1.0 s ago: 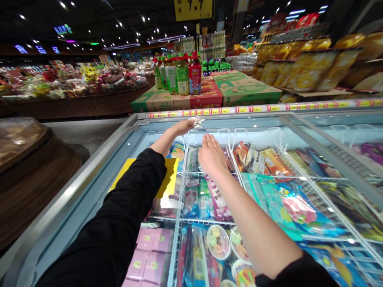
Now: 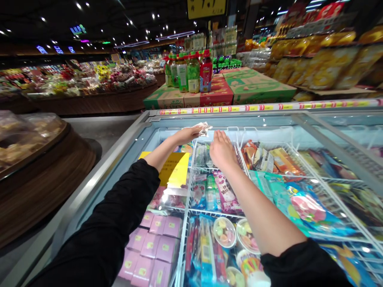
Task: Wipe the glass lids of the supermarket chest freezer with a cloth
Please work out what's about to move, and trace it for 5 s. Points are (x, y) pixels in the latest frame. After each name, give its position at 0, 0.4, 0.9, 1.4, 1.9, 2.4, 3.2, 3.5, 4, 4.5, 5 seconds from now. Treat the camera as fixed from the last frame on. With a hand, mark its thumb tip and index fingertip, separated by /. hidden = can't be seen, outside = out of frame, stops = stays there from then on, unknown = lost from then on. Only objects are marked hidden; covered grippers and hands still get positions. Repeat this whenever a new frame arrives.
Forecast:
white cloth: (203, 129) (206, 135) (206, 141) (211, 145) (206, 148) (216, 143) (223, 139) (217, 135) (216, 130) (219, 129) (219, 125)
left hand: (199, 134)/(207, 130) (200, 140)/(210, 135) (202, 147)/(212, 141) (205, 149)/(213, 142) (198, 147)/(198, 125) (193, 149)/(201, 134) (201, 149)/(204, 140) stops
right hand: (213, 143)/(215, 132) (213, 143)/(215, 131) (216, 143)/(215, 130) (223, 143)/(217, 127) (208, 147)/(208, 134) (210, 147)/(210, 138) (220, 146)/(213, 139) (215, 140)/(211, 133) (214, 136)/(209, 129) (215, 133)/(212, 127) (216, 131)/(213, 126)

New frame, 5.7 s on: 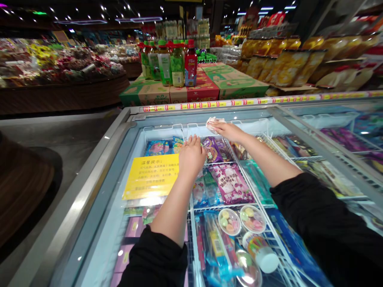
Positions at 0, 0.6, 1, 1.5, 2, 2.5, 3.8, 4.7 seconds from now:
white cloth: (214, 124) (211, 121) (209, 120) (207, 118) (207, 118) (206, 117) (214, 128) (223, 134)
right hand: (212, 129)/(205, 124) (209, 125)/(204, 121) (206, 124)/(201, 119) (205, 121)/(201, 117) unknown

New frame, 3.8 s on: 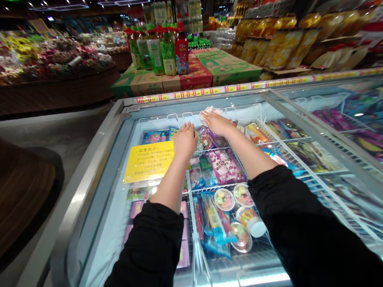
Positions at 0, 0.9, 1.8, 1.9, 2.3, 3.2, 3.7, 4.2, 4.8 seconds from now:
white cloth: (208, 115) (216, 120) (225, 134) (229, 129) (230, 133) (233, 137) (237, 130) (237, 127) (222, 121)
left hand: (193, 132)/(194, 125) (192, 133)/(195, 126) (199, 134)/(202, 128) (198, 135)/(202, 128) (198, 134)/(203, 128) (223, 139)/(224, 127) (242, 140)/(238, 129) (242, 134)/(239, 125) (229, 129)/(225, 121)
right hand: (203, 120)/(200, 114) (211, 126)/(207, 119) (223, 140)/(214, 131) (224, 135)/(216, 126) (228, 141)/(217, 131) (241, 143)/(236, 124) (250, 147)/(245, 132) (257, 140)/(252, 126) (250, 137)/(242, 125)

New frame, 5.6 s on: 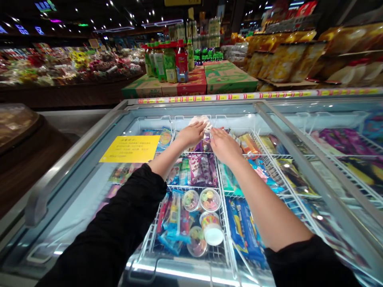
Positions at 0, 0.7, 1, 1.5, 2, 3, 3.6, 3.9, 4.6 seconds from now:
white cloth: (202, 124) (198, 120) (202, 120) (203, 117) (207, 115) (200, 111) (205, 108) (199, 106) (207, 107)
left hand: (204, 131)/(206, 124) (201, 126)/(203, 119) (204, 126)/(206, 119) (204, 123)/(205, 118) (208, 120)/(210, 115) (203, 115)/(204, 110) (207, 112)/(208, 108) (204, 109)/(205, 104) (210, 111)/(211, 106)
right hand: (213, 139)/(211, 130) (210, 140)/(209, 129) (209, 139)/(209, 129) (210, 139)/(209, 129) (209, 139)/(210, 129) (210, 127)/(211, 119) (208, 128)/(209, 121) (209, 128)/(209, 121) (212, 129)/(215, 122)

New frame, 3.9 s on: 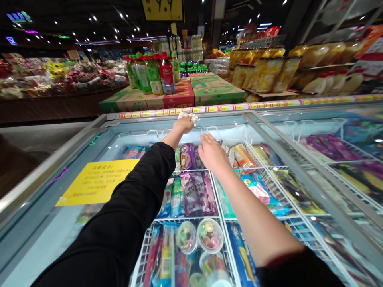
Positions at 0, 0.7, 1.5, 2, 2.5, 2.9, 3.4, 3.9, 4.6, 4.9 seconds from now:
white cloth: (189, 118) (197, 120) (201, 122) (198, 122) (199, 126) (199, 128) (200, 134) (197, 135) (203, 138) (206, 150)
left hand: (194, 121)/(194, 116) (201, 124)/(202, 118) (203, 128)/(203, 122) (201, 128)/(201, 122) (200, 134)/(202, 126) (200, 136)/(204, 128) (201, 141)/(204, 133) (198, 143)/(202, 135) (209, 148)/(212, 138) (211, 159)/(218, 151)
right hand: (201, 145)/(201, 136) (205, 145)/(207, 136) (206, 145)/(210, 132) (209, 144)/(214, 134) (210, 144)/(212, 133) (214, 144)/(212, 130) (214, 143)/(211, 130) (212, 139)/(209, 131) (214, 138)/(210, 129) (216, 139)/(211, 129)

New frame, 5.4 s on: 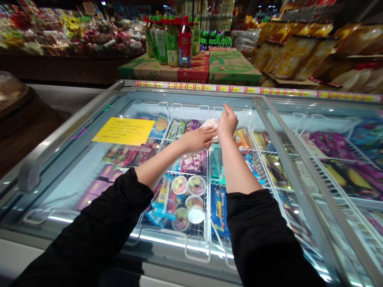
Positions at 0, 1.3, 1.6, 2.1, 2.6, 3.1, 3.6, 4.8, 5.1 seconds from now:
white cloth: (210, 128) (211, 131) (228, 135) (228, 130) (229, 130) (229, 126) (223, 126) (221, 112) (221, 118)
left hand: (213, 140)/(222, 132) (196, 128)/(201, 104) (200, 127)/(205, 114) (204, 132)/(204, 121) (205, 133)/(205, 122) (208, 131)/(205, 122) (207, 130)/(205, 125) (208, 122)/(208, 115) (208, 122)/(207, 114)
right hand: (226, 113)/(223, 104) (210, 132)/(206, 123) (225, 134)/(218, 125) (224, 133)/(218, 123) (227, 129)/(219, 119) (225, 124)/(219, 116) (221, 122)/(216, 115) (215, 113)/(214, 106) (216, 117)/(213, 111)

